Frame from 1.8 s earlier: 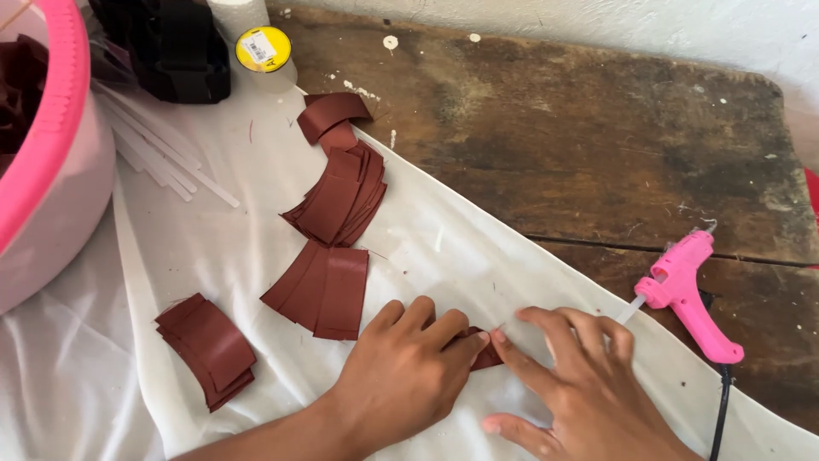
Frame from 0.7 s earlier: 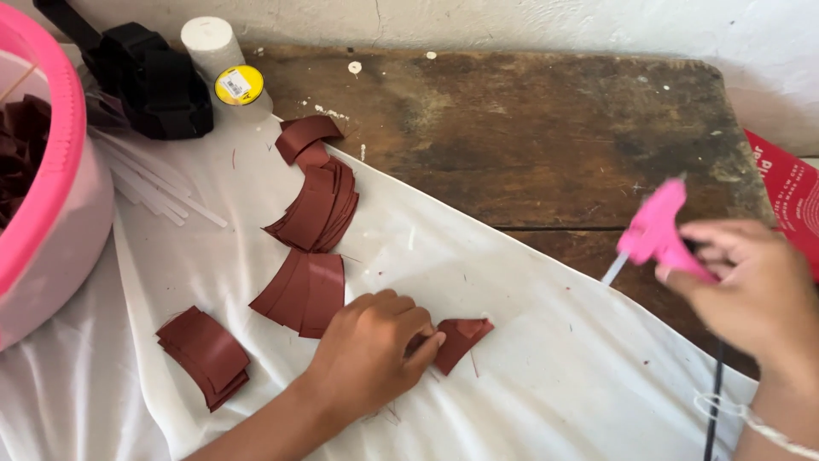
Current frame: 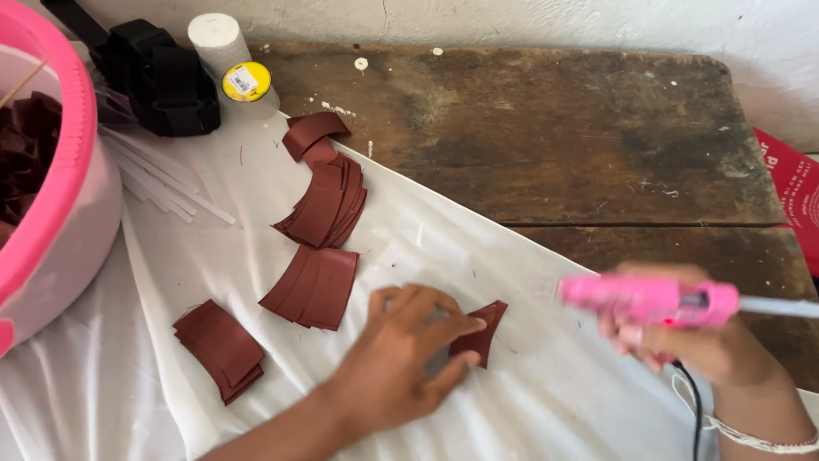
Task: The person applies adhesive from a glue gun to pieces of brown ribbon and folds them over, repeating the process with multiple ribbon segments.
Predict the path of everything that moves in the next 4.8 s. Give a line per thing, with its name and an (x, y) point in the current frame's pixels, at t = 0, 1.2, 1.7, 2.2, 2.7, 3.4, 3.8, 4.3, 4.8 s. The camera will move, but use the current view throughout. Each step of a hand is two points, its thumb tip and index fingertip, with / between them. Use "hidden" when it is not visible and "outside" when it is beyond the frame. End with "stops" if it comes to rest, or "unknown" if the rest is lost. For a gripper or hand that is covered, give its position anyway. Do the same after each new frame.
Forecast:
pink glue gun: (646, 300) (546, 361) (589, 342) (643, 216) (647, 233) stops
brown ribbon piece: (479, 333) (469, 335) (471, 336) (460, 318) (452, 310) (465, 312) (459, 301) (459, 303) (465, 306)
left hand: (475, 359)/(481, 327) (438, 353)/(456, 324) (439, 353)/(457, 323) (456, 297)/(455, 282) (415, 296)/(400, 303) (446, 313)/(454, 302) (436, 306)/(444, 310) (455, 317)/(447, 301) (462, 325)/(451, 290)
right hand: (619, 329)/(585, 301) (536, 376)/(579, 370) (562, 373)/(594, 375) (630, 246)/(655, 232) (568, 279)/(563, 288) (470, 349)/(473, 342) (473, 321)/(470, 324) (473, 319)/(482, 316) (522, 362)/(504, 339)

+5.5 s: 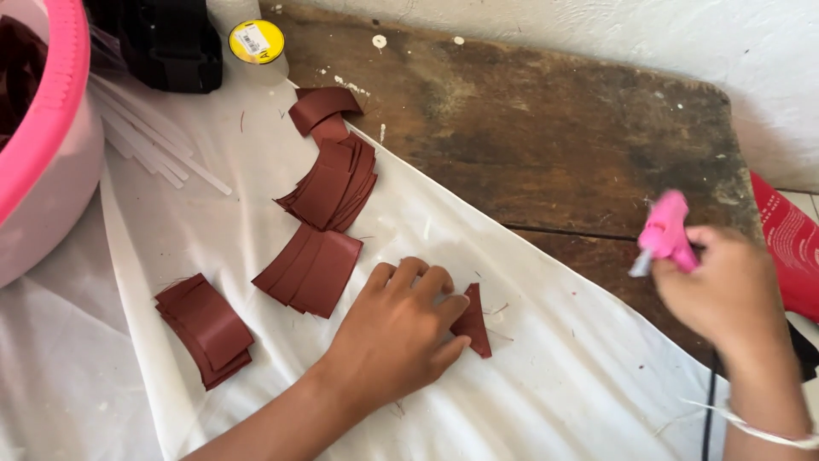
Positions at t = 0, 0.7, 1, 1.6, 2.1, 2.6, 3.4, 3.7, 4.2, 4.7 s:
pink glue gun: (667, 233) (569, 337) (570, 341) (568, 325) (578, 329) (568, 321) (647, 252) stops
left hand: (456, 324)/(448, 312) (459, 330)/(460, 300) stops
right hand: (663, 263)/(668, 269) (555, 359)/(592, 354) (557, 366)/(598, 360) (552, 346)/(595, 350) (564, 360)/(598, 356) (547, 345)/(590, 348) (625, 289)/(625, 262) (482, 359)/(487, 351) (483, 321)/(484, 326) (505, 325)/(494, 334)

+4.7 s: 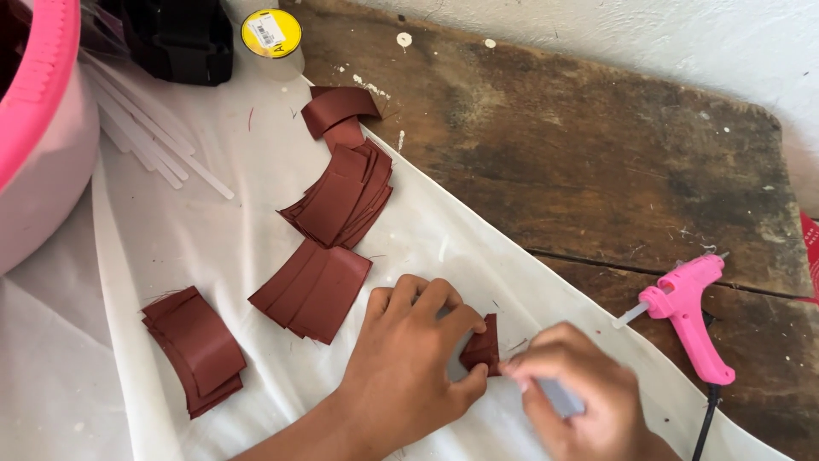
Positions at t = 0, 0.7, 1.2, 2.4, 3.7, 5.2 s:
brown ribbon piece: (484, 346) (498, 343) (504, 348) (500, 345) hidden (488, 391)
left hand: (480, 363)/(474, 338) (491, 360)/(478, 340) (492, 356)/(480, 348) (505, 353)/(496, 331) (353, 288)/(356, 293) (470, 405)/(479, 392)
right hand: (524, 368)/(511, 378) (512, 319)/(494, 303) (516, 330)/(509, 329) (526, 386)/(512, 356) (557, 315)/(558, 329) (548, 349)/(585, 392)

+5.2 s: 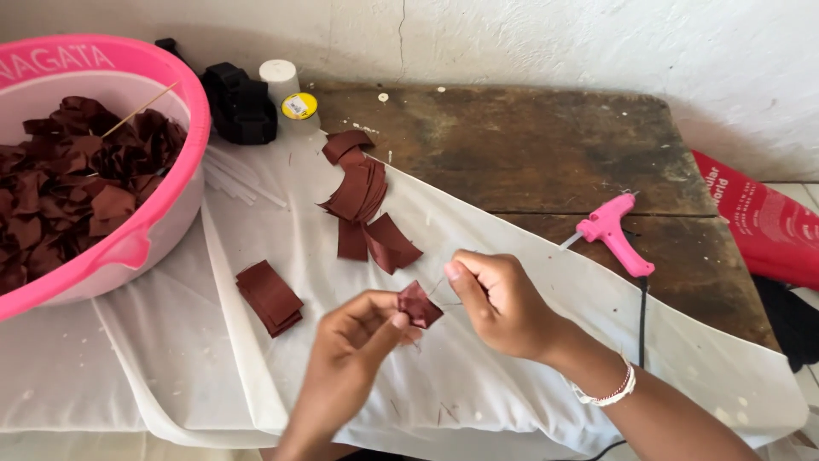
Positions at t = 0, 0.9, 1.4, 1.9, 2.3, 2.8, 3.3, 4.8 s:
pink glue gun: (609, 228) (609, 228) (609, 228) (609, 228) (604, 213) (623, 183) (555, 277) (580, 287)
brown ribbon piece: (394, 241) (394, 241) (394, 241) (462, 254) (466, 299) (477, 271) (478, 281) (481, 274)
left hand: (405, 315)/(414, 310) (67, 284)/(72, 276) (350, 254)/(367, 201) (457, 263)/(442, 273) (458, 320)/(453, 287) (471, 289)/(458, 270) (476, 306)/(463, 286) (467, 283)/(465, 278)

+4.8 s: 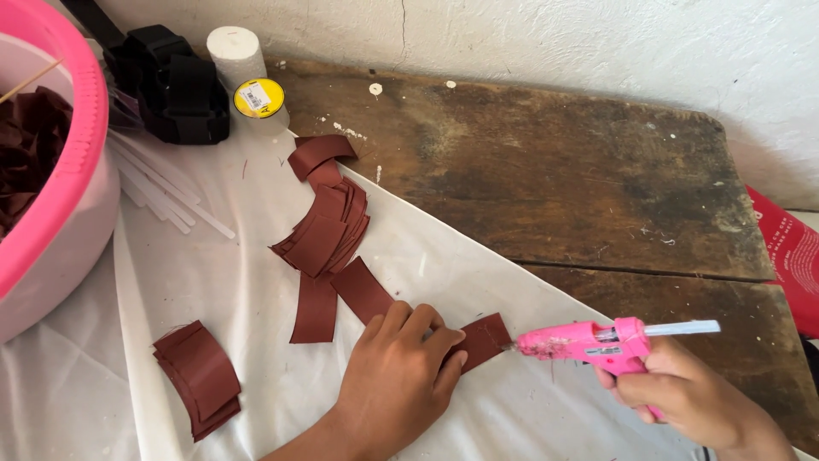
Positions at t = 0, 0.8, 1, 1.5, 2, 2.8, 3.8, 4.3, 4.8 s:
pink glue gun: (591, 347) (651, 277) (651, 277) (651, 277) (651, 277) (651, 277) (651, 277) (705, 259) (591, 358)
brown ribbon piece: (477, 342) (482, 359) (486, 360) (479, 365) (479, 366) (482, 364) (486, 363) (467, 357) (473, 358)
left hand: (459, 346)/(457, 337) (441, 358)/(461, 349) (440, 357)/(466, 346) (444, 357)/(468, 345) (441, 353)/(466, 349) (459, 360)/(472, 358) (463, 358)/(489, 345) (466, 335)/(438, 345) (463, 365)/(457, 349)
right hand: (615, 388)/(609, 392) (567, 335)/(558, 336) (517, 346)/(511, 351) (502, 361)/(502, 371) (496, 368)/(497, 371) (513, 395)/(495, 364) (674, 286)/(710, 306) (707, 291)/(682, 243) (575, 381)/(607, 385)

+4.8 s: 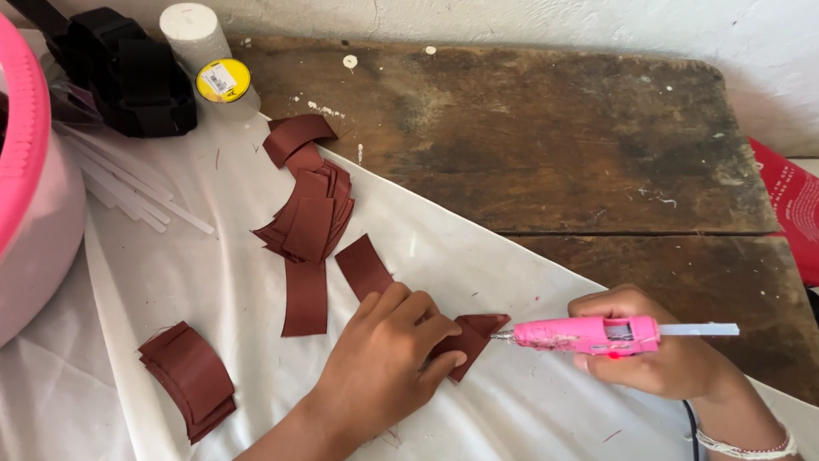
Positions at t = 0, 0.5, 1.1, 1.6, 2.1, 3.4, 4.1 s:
pink glue gun: (589, 337) (577, 344) (682, 239) (650, 254) stops
left hand: (457, 352)/(450, 336) (458, 347)/(448, 336) (450, 349)/(463, 326) (451, 347)/(466, 320) (450, 348)/(463, 324) (453, 346)/(450, 333) (456, 353)/(458, 331)
right hand: (574, 361)/(607, 362) (573, 364)/(616, 356) (660, 261)/(691, 265) (500, 310)/(496, 310) (481, 329)/(481, 334) (499, 350)/(476, 338) (516, 350)/(486, 334)

